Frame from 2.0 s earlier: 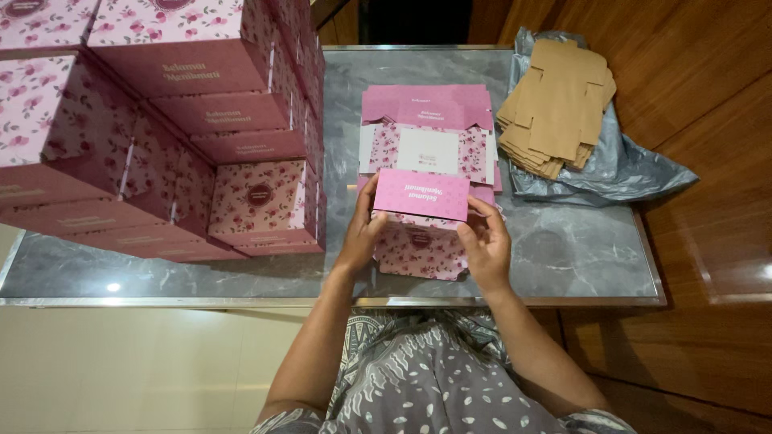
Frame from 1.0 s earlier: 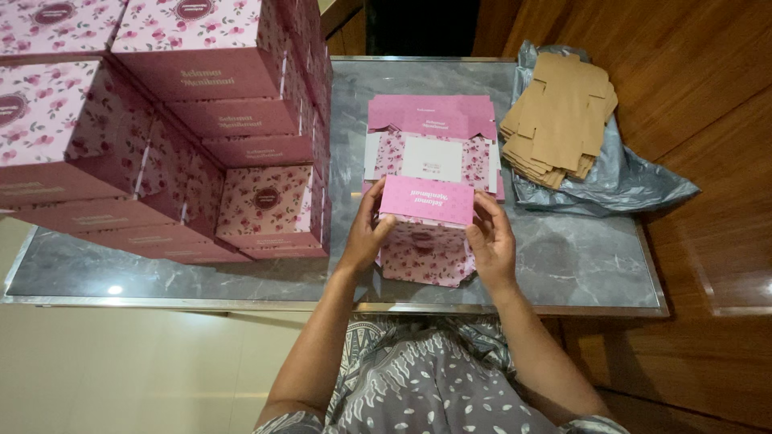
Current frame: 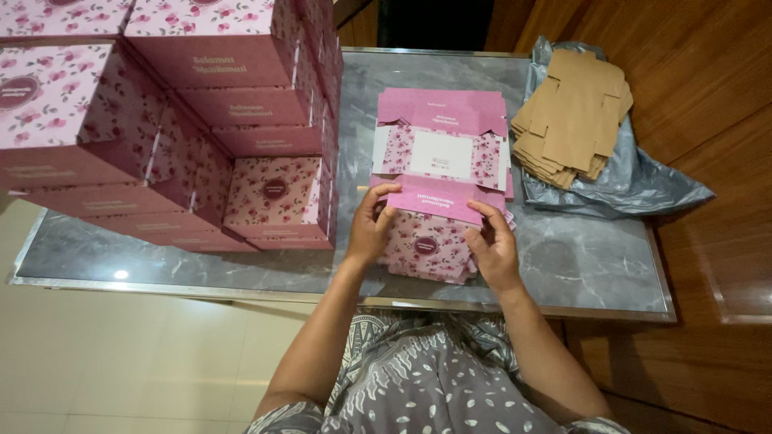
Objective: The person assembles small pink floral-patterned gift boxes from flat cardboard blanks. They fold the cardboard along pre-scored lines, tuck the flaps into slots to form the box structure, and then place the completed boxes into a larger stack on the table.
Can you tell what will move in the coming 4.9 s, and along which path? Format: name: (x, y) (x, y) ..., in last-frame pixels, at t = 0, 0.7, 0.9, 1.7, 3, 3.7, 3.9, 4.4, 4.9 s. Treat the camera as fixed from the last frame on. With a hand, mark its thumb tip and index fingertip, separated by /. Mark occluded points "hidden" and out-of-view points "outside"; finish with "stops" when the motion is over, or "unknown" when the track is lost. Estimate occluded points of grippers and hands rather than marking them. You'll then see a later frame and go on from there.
pink floral gift box: (432, 227) (341, 182) (283, 180) (255, 180) stops
pink floral gift box: (440, 164) (440, 164) (440, 164) (440, 164) (553, 147) (436, 175) (437, 175) (434, 171) (434, 188)
left hand: (396, 207)/(397, 189) (344, 248)/(328, 226) (317, 232)/(284, 207) (308, 234)/(252, 222) (382, 252)/(357, 220) (429, 276)/(428, 253) (429, 266)/(428, 253) (426, 260)/(425, 251) (400, 276)/(418, 253)
right hand: (466, 232)/(469, 202) (384, 176)/(390, 154) (345, 169)/(345, 149) (379, 264)/(371, 234) (606, 199)/(611, 199) (476, 288)/(480, 260) (482, 288)/(506, 257) (456, 280)/(465, 251) (496, 273)/(501, 272)

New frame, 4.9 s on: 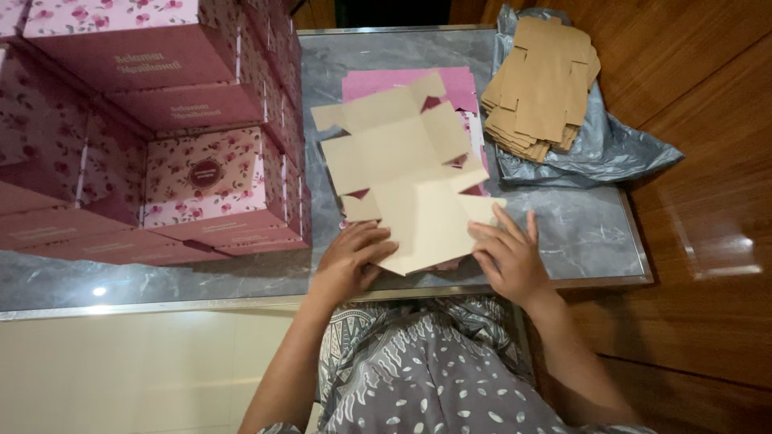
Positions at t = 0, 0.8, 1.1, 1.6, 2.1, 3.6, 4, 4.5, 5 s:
pink floral gift box: (404, 172) (411, 182) (404, 175) (443, 226) (437, 214) (400, 185) (405, 186) (418, 190) (401, 194)
left hand: (379, 268)/(394, 243) (386, 227)/(367, 199) (380, 229)/(368, 214) (357, 256)/(369, 250) (360, 252)/(368, 240) (359, 231)/(364, 208) (323, 229)/(356, 193) (372, 237)/(338, 193) (382, 234)/(375, 198)
right hand: (476, 254)/(480, 252) (411, 280)/(413, 238) (456, 248)/(463, 215) (505, 187)/(516, 160) (497, 168)/(500, 156) (471, 226)/(465, 186) (480, 236)/(488, 208) (505, 211)/(516, 187) (455, 222)/(452, 202)

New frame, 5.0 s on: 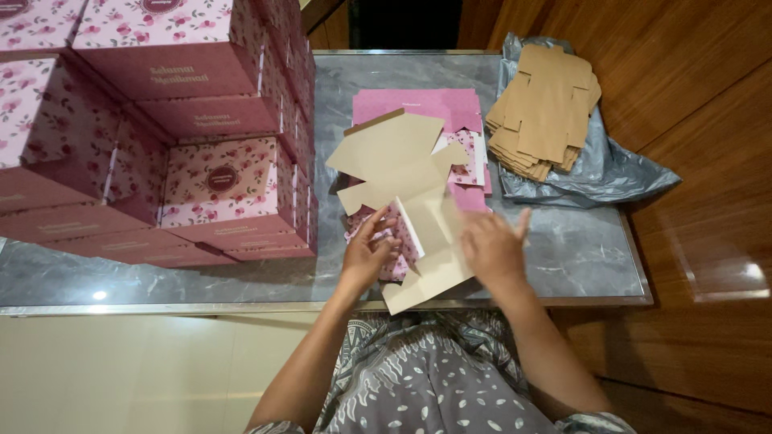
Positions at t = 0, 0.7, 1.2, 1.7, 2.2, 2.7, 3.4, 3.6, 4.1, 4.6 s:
pink floral gift box: (410, 205) (428, 198) (429, 193) (428, 192) (425, 188) (419, 191) (406, 202) (411, 200) (416, 193) (427, 151)
left hand: (390, 242)/(385, 207) (408, 216)/(406, 203) (418, 214)/(412, 215) (423, 221)/(422, 221) (421, 222)/(423, 224) (411, 220)/(413, 206) (413, 209)/(419, 212) (407, 200)/(419, 197) (431, 208)/(441, 212) (454, 216)/(451, 200)
right hand: (461, 233)/(458, 215) (438, 290)/(435, 277) (458, 249)/(469, 244) (450, 248)/(459, 246) (441, 247)/(452, 236) (500, 198)/(510, 177) (470, 244)/(462, 242) (468, 248)/(458, 247) (474, 243)/(465, 239) (454, 252)/(448, 231)

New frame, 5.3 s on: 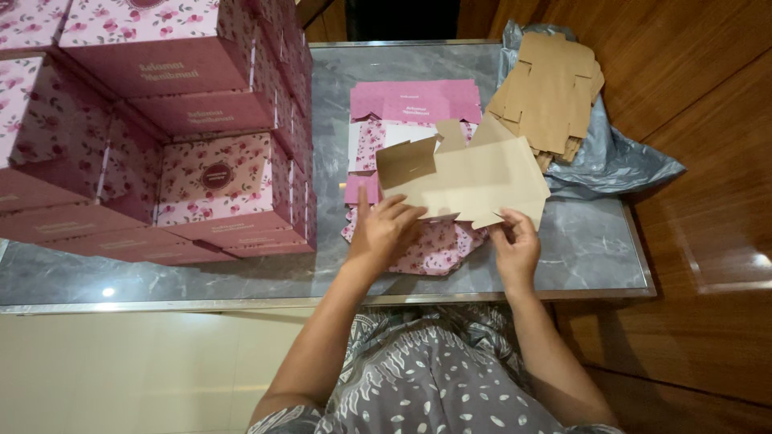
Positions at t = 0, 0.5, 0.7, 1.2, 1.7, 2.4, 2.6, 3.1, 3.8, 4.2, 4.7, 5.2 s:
pink floral gift box: (458, 178) (454, 170) (451, 169) (447, 172) (435, 187) (406, 187) (410, 187) (421, 190) (432, 197) (459, 187) (433, 226) (426, 226)
left hand: (408, 225)/(423, 208) (414, 221)/(413, 216) (412, 224)/(414, 218) (416, 226)/(418, 217) (382, 201)/(418, 174) (391, 207)/(417, 207) (396, 215)/(417, 224) (407, 218)/(427, 234) (449, 247)/(456, 232) (387, 243)/(380, 224) (400, 240)/(362, 183) (394, 230)/(364, 200)
right hand: (494, 226)/(501, 213) (456, 215)/(459, 211) (446, 219)/(446, 215) (438, 222)/(431, 211) (442, 222)/(436, 222) (457, 243)/(428, 217) (496, 215)/(460, 214) (467, 217)/(463, 219) (464, 211)/(465, 208) (470, 239)/(477, 216) (472, 242)/(489, 211) (473, 240)/(485, 211)

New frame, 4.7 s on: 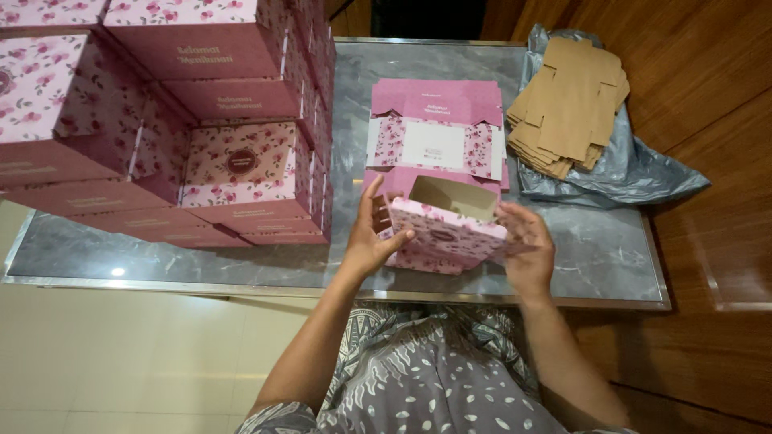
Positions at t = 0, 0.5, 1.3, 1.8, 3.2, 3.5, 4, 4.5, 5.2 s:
pink floral gift box: (449, 223) (442, 223) (438, 222) (440, 222) (433, 214) (435, 214) (439, 217) (429, 227) (329, 145)
left hand: (415, 235)/(380, 176) (408, 225)/(380, 194) (399, 215)/(394, 191) (400, 221)/(401, 202) (405, 218)/(387, 170) (402, 214)/(389, 170) (403, 219)/(393, 179) (392, 211)/(391, 185) (340, 241)/(297, 209)
right hand: (488, 242)/(507, 211) (488, 240)/(502, 211) (477, 231)/(492, 205) (478, 233)/(494, 204) (474, 228)/(487, 197) (472, 225)/(487, 197) (476, 229)/(483, 191) (468, 240)/(474, 208) (385, 148)/(380, 124)

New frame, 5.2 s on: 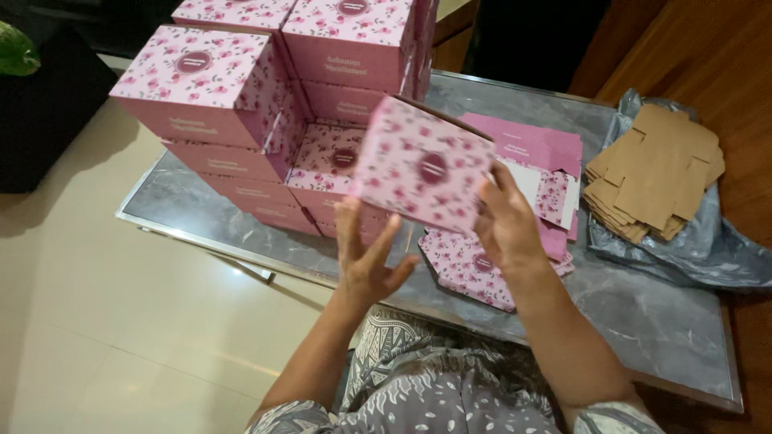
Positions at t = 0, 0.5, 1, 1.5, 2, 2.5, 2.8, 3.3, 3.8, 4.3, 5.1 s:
pink floral gift box: (426, 166) (335, 144) stops
pink floral cardboard box blank: (525, 199) (525, 199) (525, 199) (521, 212) (634, 188) (515, 202) (515, 200) (516, 203) (520, 231) (511, 234) (509, 245)
left hand: (420, 253)/(395, 215) (378, 213)/(336, 177) (456, 274)/(452, 240) (444, 247)/(434, 210) (460, 264)/(448, 222) (487, 297)/(491, 278) (486, 289)/(489, 275) (485, 304)/(495, 278) (472, 266)/(469, 251) (473, 264)/(465, 244) (434, 290)/(445, 290)
right hand: (483, 181)/(478, 158) (414, 188)/(403, 161) (461, 307)/(463, 262) (501, 298)/(501, 291) (653, 280)/(683, 254) (550, 326)/(568, 299) (480, 333)/(495, 294) (546, 301)/(550, 290) (551, 314)/(558, 301) (499, 320)/(515, 284) (556, 213)/(576, 179)

